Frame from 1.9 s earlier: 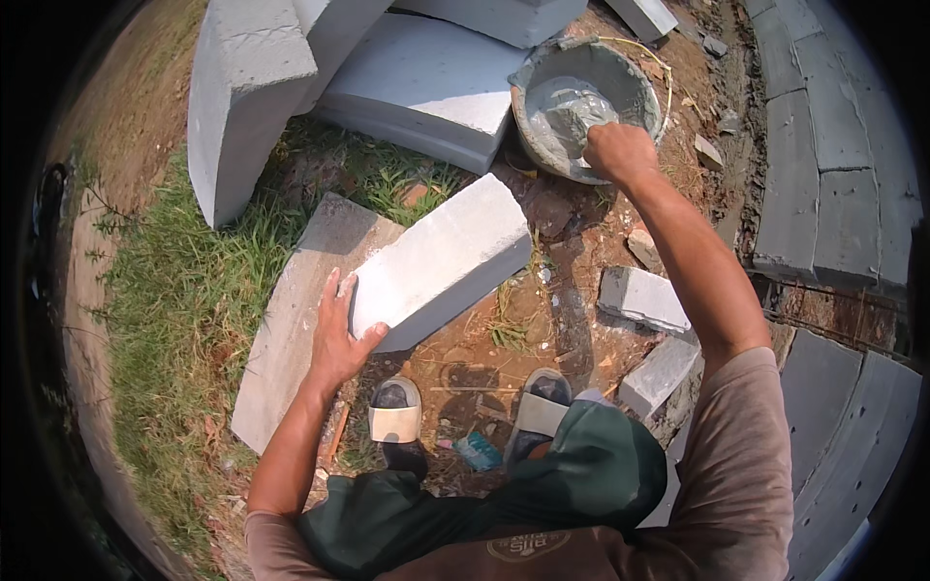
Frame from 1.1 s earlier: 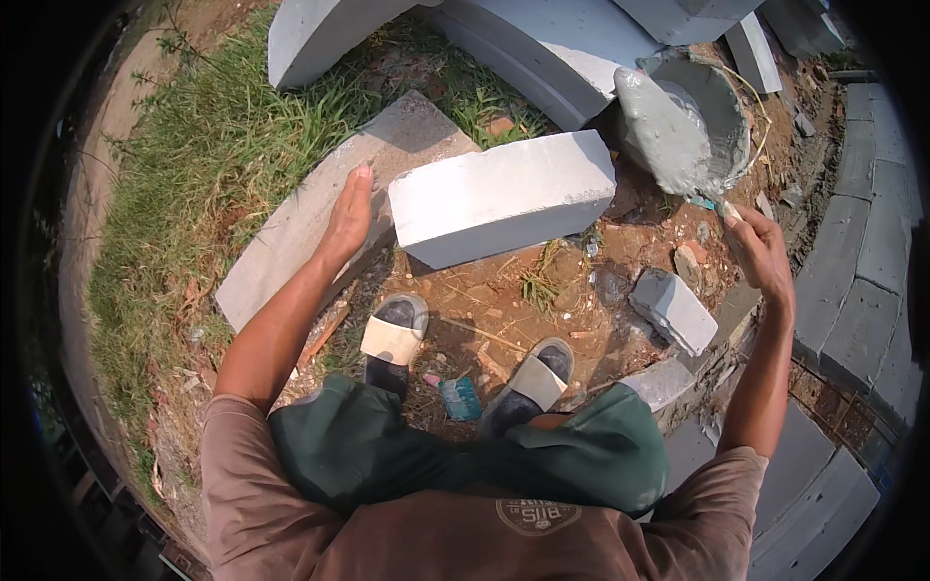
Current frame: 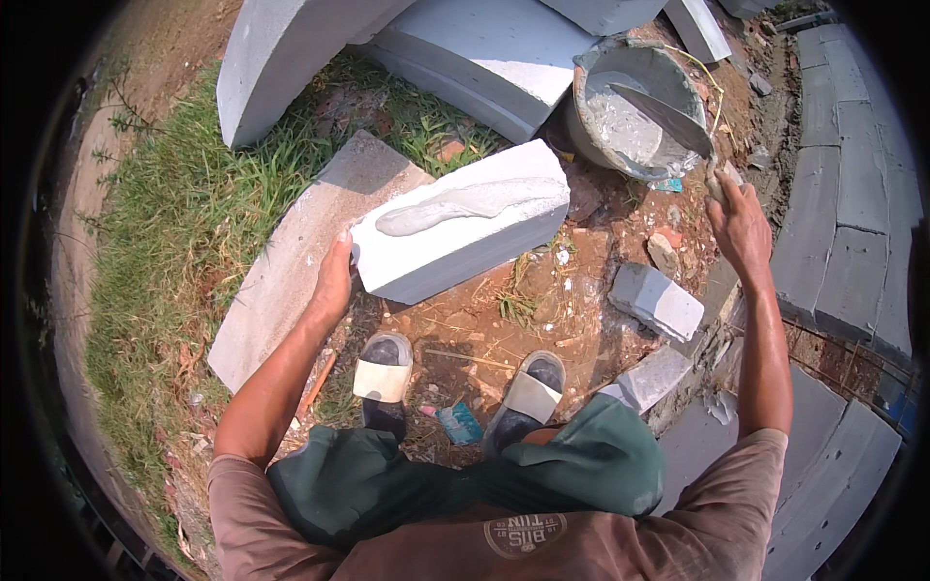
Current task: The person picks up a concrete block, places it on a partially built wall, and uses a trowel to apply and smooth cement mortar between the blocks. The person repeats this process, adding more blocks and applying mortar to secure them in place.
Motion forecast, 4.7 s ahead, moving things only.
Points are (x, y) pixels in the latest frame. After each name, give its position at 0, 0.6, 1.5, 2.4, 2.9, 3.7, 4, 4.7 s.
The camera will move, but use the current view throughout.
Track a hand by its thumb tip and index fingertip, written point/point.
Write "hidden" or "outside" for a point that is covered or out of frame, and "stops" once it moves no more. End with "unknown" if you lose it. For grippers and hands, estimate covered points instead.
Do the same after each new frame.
light grey cut concrete block: (459, 222) (488, 231) (473, 225) stops
mortar trowel: (676, 125) (649, 141) (521, 253) (546, 214) (604, 215) (521, 272) (462, 248) (607, 210)
left hand: (347, 230)/(356, 226) (414, 304)/(375, 214) (409, 299)/(379, 206) (407, 296)/(375, 205) (408, 299)/(376, 204) (403, 296)/(377, 204) stops
right hand: (713, 201)/(722, 178) (687, 167)/(694, 188) (595, 295)/(589, 267) (599, 289)/(605, 258) (627, 300)/(641, 273) (569, 346)/(573, 311) (533, 325)/(532, 287) (616, 296)/(631, 270)

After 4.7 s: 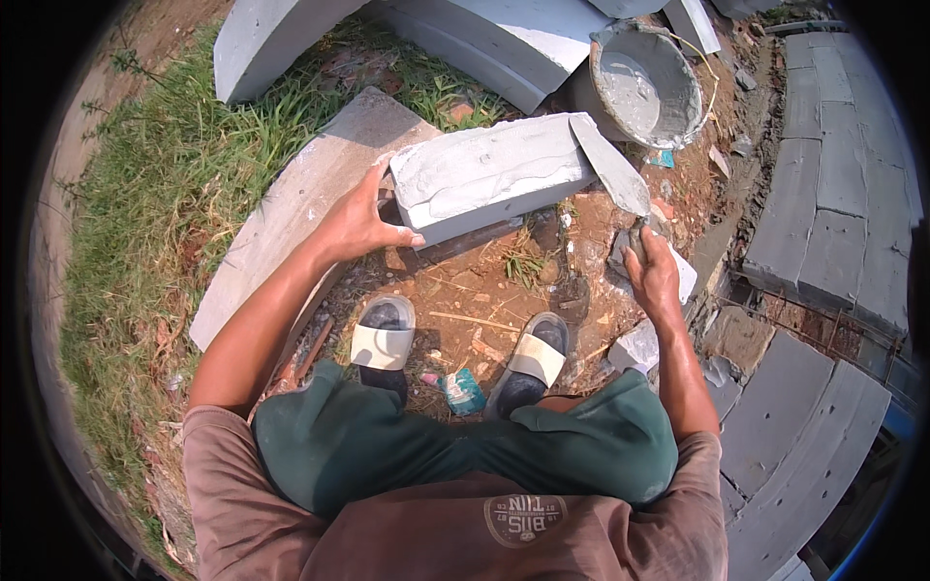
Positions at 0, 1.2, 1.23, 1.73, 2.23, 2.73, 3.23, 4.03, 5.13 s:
light grey cut concrete block: (494, 179) (496, 166) (496, 167) (495, 173) (497, 177) (492, 174) (502, 175) (431, 138) hidden
mortar trowel: (615, 171) (507, 229) (502, 239) (529, 265) (603, 130) (619, 249) (669, 132) (718, 145) hidden
left hand: (417, 242)/(386, 157) (434, 243)/(382, 154) (434, 244)/(383, 155) (435, 246)/(386, 157) (437, 246)/(386, 163) (432, 247)/(384, 160) (437, 246)/(391, 162) (317, 187)/outside unknown
right hand: (624, 252)/(637, 228) (552, 294)/(560, 271) (553, 299)/(560, 276) (576, 315)/(578, 281) (641, 205)/(644, 181) (613, 311)/(628, 299) (698, 176)/(697, 167) (653, 521)/(640, 525) unknown

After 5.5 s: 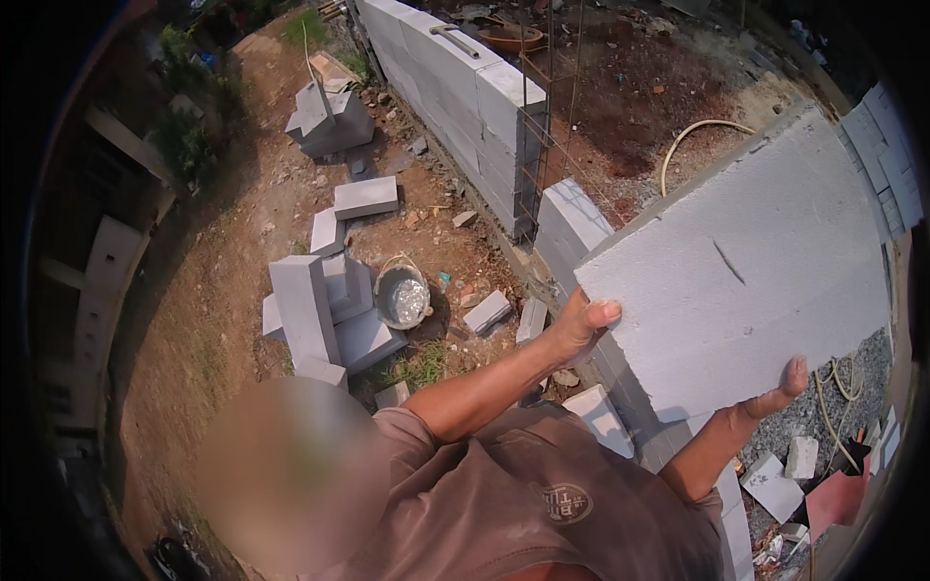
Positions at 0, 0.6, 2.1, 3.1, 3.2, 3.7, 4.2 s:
light grey cut concrete block: (744, 269) (750, 274) (608, 200) (601, 199) (600, 198) (603, 201) (595, 203)
left hand: (610, 309)/(621, 272) (562, 17)/(547, 14) (595, 16)/(547, 9) (607, 16)/(560, 5) (604, 17)/(559, 4) (596, 18)/(554, 5) (582, 23)/(557, 8)
right hand: (764, 366)/(777, 351) (763, 269)/(798, 233) (611, 214)/(622, 177) (604, 211)/(616, 177) (603, 210)/(616, 175) (608, 302)/(638, 278) (607, 269)/(638, 245)

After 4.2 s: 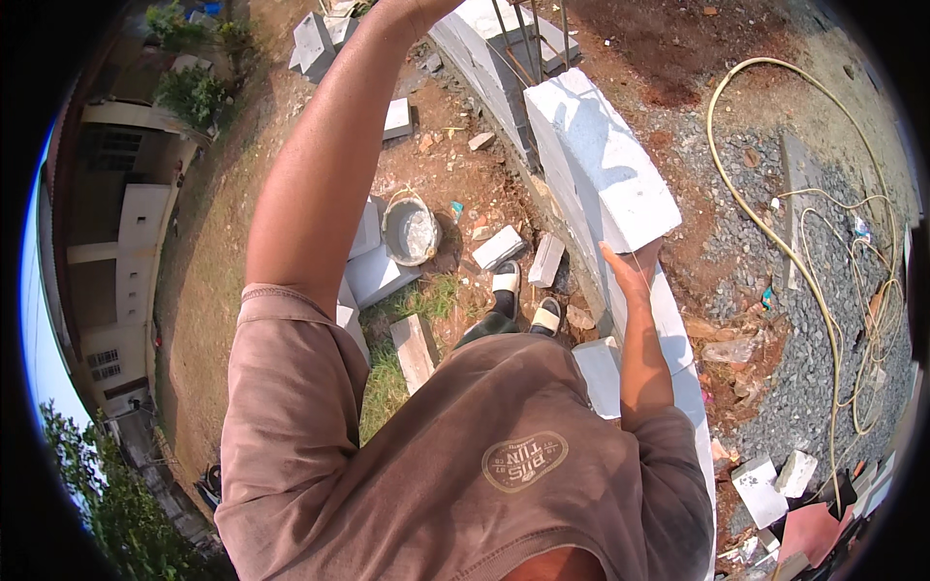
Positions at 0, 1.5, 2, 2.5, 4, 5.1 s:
right hand: (605, 247)/(651, 219) (605, 244)/(651, 217) (606, 244)/(655, 216) (606, 247)/(652, 223) (606, 251)/(651, 230) (589, 329)/(624, 318)

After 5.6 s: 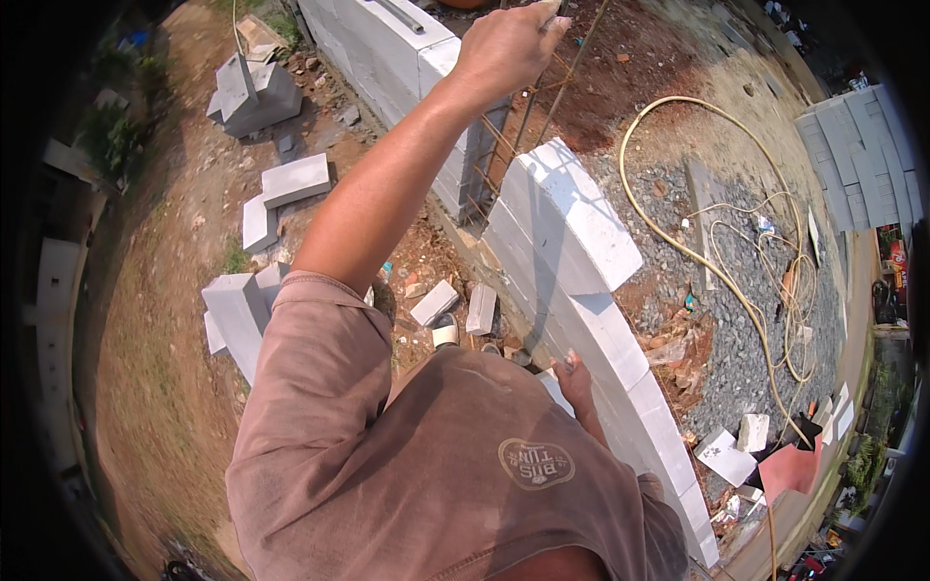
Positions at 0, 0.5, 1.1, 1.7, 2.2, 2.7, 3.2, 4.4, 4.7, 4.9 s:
left hand: (565, 18)/outside (550, 22)/(543, 11) (560, 233)/(559, 206) (422, 349)/(411, 337) (402, 389)/(393, 384) (309, 490)/(298, 489) (391, 468)/(378, 460) (319, 454)/(324, 458) (350, 485)/(356, 492) (338, 471)/(347, 473)
right hand: (553, 363)/(572, 353) (553, 376)/(567, 373) (554, 412)/(564, 417) (555, 478)/(555, 483) (586, 450)/(595, 451) (604, 367)/(638, 368) (604, 371)/(641, 365) (463, 333)/(481, 322) (441, 325)/(459, 316) (420, 313)/(437, 304)

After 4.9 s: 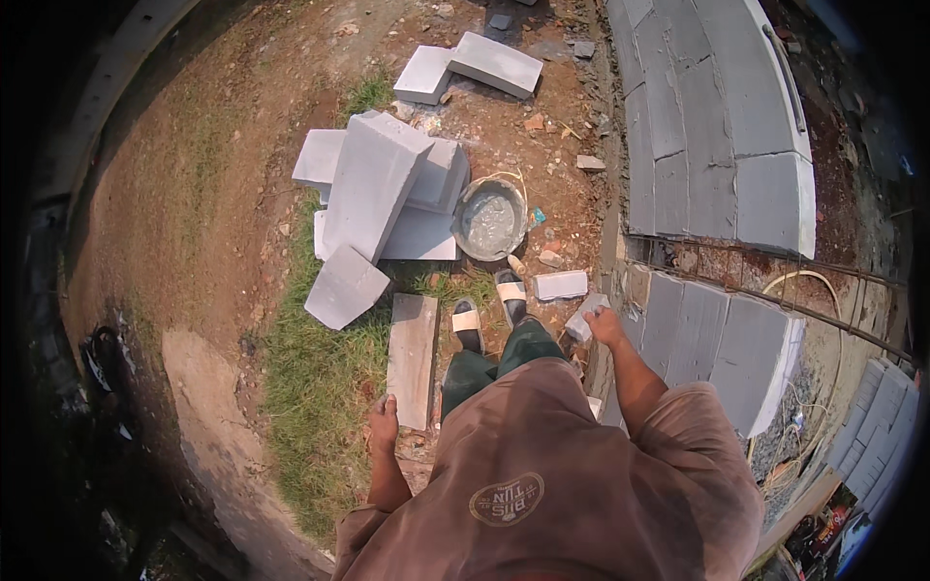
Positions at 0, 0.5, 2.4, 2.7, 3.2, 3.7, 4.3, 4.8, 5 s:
mortar bucket with handle: (490, 219) (492, 218) (563, 424) (548, 396) stops
left hand: (392, 403)/(396, 406) (450, 503)/(450, 507) (317, 429)/(309, 422) (325, 414)/(315, 407) (353, 422)/(344, 416) (433, 372)/(426, 365) (436, 457)/(426, 457) (410, 488)/(397, 483) (430, 473)/(419, 473)
right hand: (581, 310)/(593, 308) (519, 193)/(540, 182) (563, 440)/(566, 437) (540, 417)/(543, 414) (556, 424)/(560, 422) (522, 506)/(521, 503) (577, 508)/(573, 505) (576, 515)/(574, 511) (569, 521)/(567, 519)

